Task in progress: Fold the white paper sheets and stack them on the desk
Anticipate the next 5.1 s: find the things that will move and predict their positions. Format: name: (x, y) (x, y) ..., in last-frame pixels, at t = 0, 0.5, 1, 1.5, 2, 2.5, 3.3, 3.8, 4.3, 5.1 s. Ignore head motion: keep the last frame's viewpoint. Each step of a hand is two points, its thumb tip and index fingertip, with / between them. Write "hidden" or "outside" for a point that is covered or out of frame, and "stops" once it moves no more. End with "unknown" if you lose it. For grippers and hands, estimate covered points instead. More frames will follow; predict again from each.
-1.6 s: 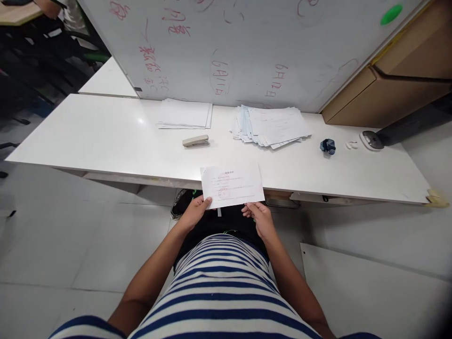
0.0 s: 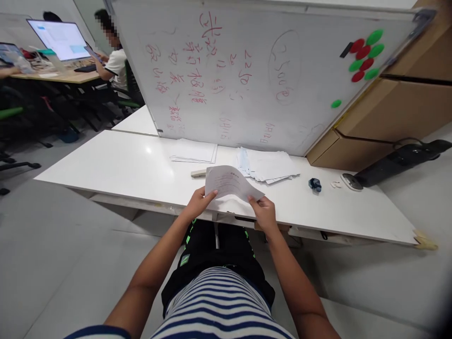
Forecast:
white paper sheets with red stamp: (232, 183) (232, 197) (231, 206) (229, 205) (228, 207) (228, 207) (236, 208) (224, 204) (226, 207) (228, 206)
left hand: (218, 192)/(219, 188) (216, 202)/(214, 203) (211, 203)/(205, 192) (240, 234)/(241, 220) (240, 232)/(240, 220) (241, 231)/(241, 219) (227, 204)/(227, 206) (165, 184)/(161, 184) (248, 237)/(251, 223) (204, 191)/(202, 190)
right hand: (250, 197)/(248, 194) (249, 205)/(245, 202) (250, 227)/(244, 232) (248, 228)/(246, 237) (250, 235)/(245, 234) (250, 236)/(246, 234) (248, 231)/(246, 236) (249, 231)/(243, 235) (250, 230)/(247, 238) (245, 230)/(243, 237)

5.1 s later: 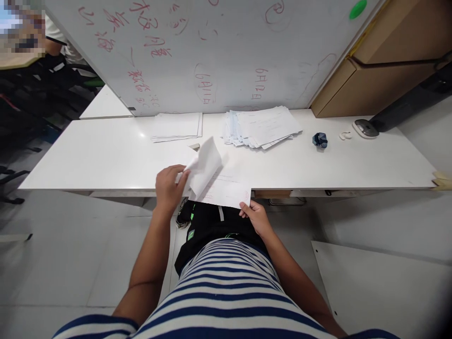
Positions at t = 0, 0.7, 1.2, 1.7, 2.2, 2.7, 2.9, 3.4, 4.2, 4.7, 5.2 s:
white paper sheets with red stamp: (220, 183) (219, 187) (221, 193) (225, 198) (232, 197) (226, 200) (229, 192) (223, 167) (225, 161) stops
left hand: (188, 173)/(187, 171) (153, 186)/(158, 188) (174, 196)/(179, 190) (187, 201)/(178, 191) (216, 216)/(222, 204) (206, 202)/(209, 197) (206, 200)/(208, 196) (206, 177)/(208, 170) (195, 135)/(191, 132) (195, 137)/(191, 133) (197, 138)/(192, 137)
right hand: (241, 203)/(240, 210) (248, 206)/(249, 213) (254, 205)/(255, 212) (258, 206)/(259, 211) (265, 200)/(255, 212) (248, 202)/(246, 198) (245, 200)/(245, 191) (234, 178)/(234, 174) (239, 165)/(240, 163) stops

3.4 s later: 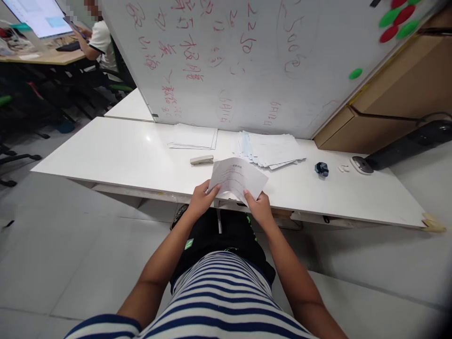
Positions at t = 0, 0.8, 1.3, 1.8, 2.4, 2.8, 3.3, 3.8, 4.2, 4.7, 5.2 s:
white paper sheets with red stamp: (236, 178) (235, 173) (236, 171) (236, 171) (236, 171) (235, 171) (235, 171) (240, 173) (257, 177) (251, 171) (248, 178)
left hand: (220, 184)/(221, 179) (211, 146)/(207, 142) (211, 147)/(207, 143) (213, 148)/(207, 147) (211, 148)/(205, 147) (211, 147)/(205, 147) (212, 148)/(205, 148) (210, 147)/(206, 146) (213, 150)/(203, 142) (213, 148)/(209, 138) (220, 164)/(224, 159)
right hand: (245, 190)/(244, 186) (249, 179)/(249, 177) (249, 176)/(249, 176) (248, 176)/(247, 175) (248, 175)/(247, 174) (248, 175)/(247, 174) (247, 176)/(247, 175) (254, 177)/(254, 175) (270, 183)/(270, 182) (264, 177)/(266, 173) (263, 179)/(262, 177)

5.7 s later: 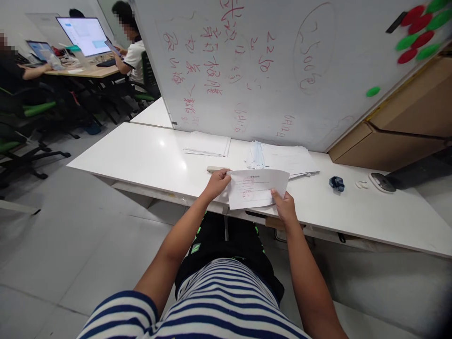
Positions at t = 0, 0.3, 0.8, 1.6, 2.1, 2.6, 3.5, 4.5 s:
white paper sheets with red stamp: (257, 188) (257, 190) (258, 190) (258, 181) (212, 144) (208, 146) (207, 142) (207, 142)
white printed paper sheets: (288, 159) (288, 159) (288, 159) (288, 159) (288, 159) (288, 159) (287, 163) (253, 197)
left hand: (230, 177)/(235, 174) (229, 177)/(234, 175) (230, 177)/(235, 175) (211, 171)/(212, 169) (206, 170)/(196, 161) (205, 170)/(197, 163) (204, 170)/(197, 165) (233, 192)/(238, 189)
right hand: (272, 190)/(271, 188) (272, 190)/(271, 189) (273, 190)/(272, 188) (272, 187)/(272, 184) (221, 146)/(222, 145) (223, 147)/(229, 143) (283, 173)/(282, 169) (272, 202)/(276, 191)

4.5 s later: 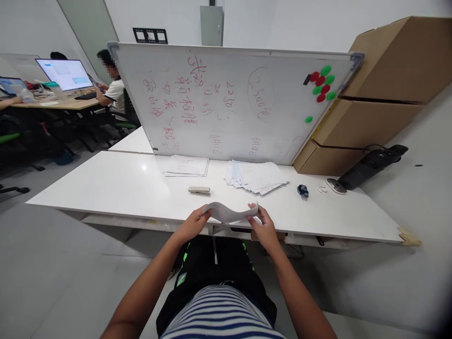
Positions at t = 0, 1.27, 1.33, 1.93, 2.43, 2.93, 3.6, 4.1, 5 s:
white printed paper sheets: (232, 213) (233, 227) (233, 223) (235, 225) (236, 225) (235, 225) (234, 220) (235, 204) (231, 204)
left hand: (212, 210)/(218, 207) (233, 228)/(231, 212) (242, 240)/(242, 222) (236, 225)/(241, 219) (222, 204)/(225, 201) (232, 227)/(236, 223) (224, 221)/(230, 215) (205, 191)/(207, 184) (206, 191)/(209, 186)
right hand: (250, 216)/(252, 204) (240, 243)/(237, 252) (241, 243)/(238, 251) (243, 241)/(242, 250) (252, 241)/(240, 239) (254, 239)/(240, 238) unknown

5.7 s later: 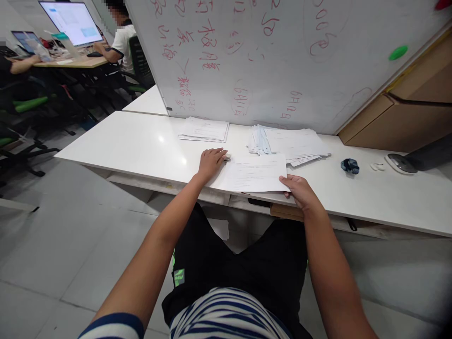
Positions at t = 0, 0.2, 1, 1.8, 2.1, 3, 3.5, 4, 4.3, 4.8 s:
white printed paper sheets: (253, 172) (254, 173) (254, 173) (243, 155) (236, 153) (262, 168) (259, 176) stops
left hand: (224, 156)/(228, 152) (225, 156)/(228, 154) (225, 156)/(228, 155) (226, 157)/(227, 157) (225, 157)/(227, 157) (221, 155)/(224, 148) (223, 163)/(227, 152) (223, 165)/(226, 162) stops
right hand: (277, 177)/(276, 180) (277, 177)/(276, 181) (278, 178)/(276, 181) (261, 145)/(263, 152) (251, 140)/(249, 146) (285, 172)/(282, 172) (282, 175)/(279, 173) stops

